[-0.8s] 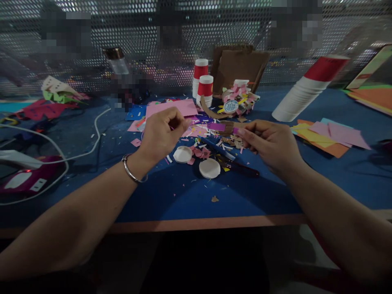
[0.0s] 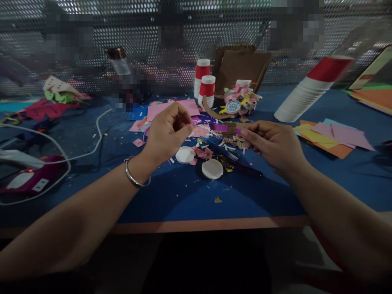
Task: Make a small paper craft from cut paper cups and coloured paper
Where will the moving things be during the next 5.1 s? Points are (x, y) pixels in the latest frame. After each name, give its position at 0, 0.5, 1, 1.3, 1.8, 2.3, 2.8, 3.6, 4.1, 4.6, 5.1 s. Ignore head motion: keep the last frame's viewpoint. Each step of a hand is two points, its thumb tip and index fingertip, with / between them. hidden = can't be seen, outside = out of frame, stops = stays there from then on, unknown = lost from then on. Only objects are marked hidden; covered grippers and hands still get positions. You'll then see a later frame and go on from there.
purple paper strip with brown cardboard piece: (230, 129) (230, 129) (229, 131) (221, 140) (221, 145) (220, 150) (217, 143) (224, 146) (221, 141) (217, 141) (212, 149)
white cut paper cup base: (212, 169) (212, 169) (212, 169) (212, 169) (212, 169) (212, 169) (214, 171) (198, 136) (194, 131) (200, 141) (210, 150)
left hand: (192, 129)/(189, 125) (205, 122)/(197, 132) (201, 138)/(195, 132) (204, 141)/(198, 135) (220, 120)/(200, 159) (234, 157)/(207, 175) (215, 142)/(217, 145) (199, 137)/(202, 125) (193, 113)/(195, 120) (200, 120)/(206, 129) (217, 130)/(218, 138)
right hand: (237, 131)/(244, 142) (237, 132)/(245, 143) (236, 132)/(244, 142) (229, 139)/(237, 148) (236, 140)/(238, 142) (223, 146)/(220, 150) (217, 163)/(218, 164) (234, 144)/(231, 142) (231, 144)/(229, 146) (228, 144)/(228, 147) (221, 150)/(224, 152)

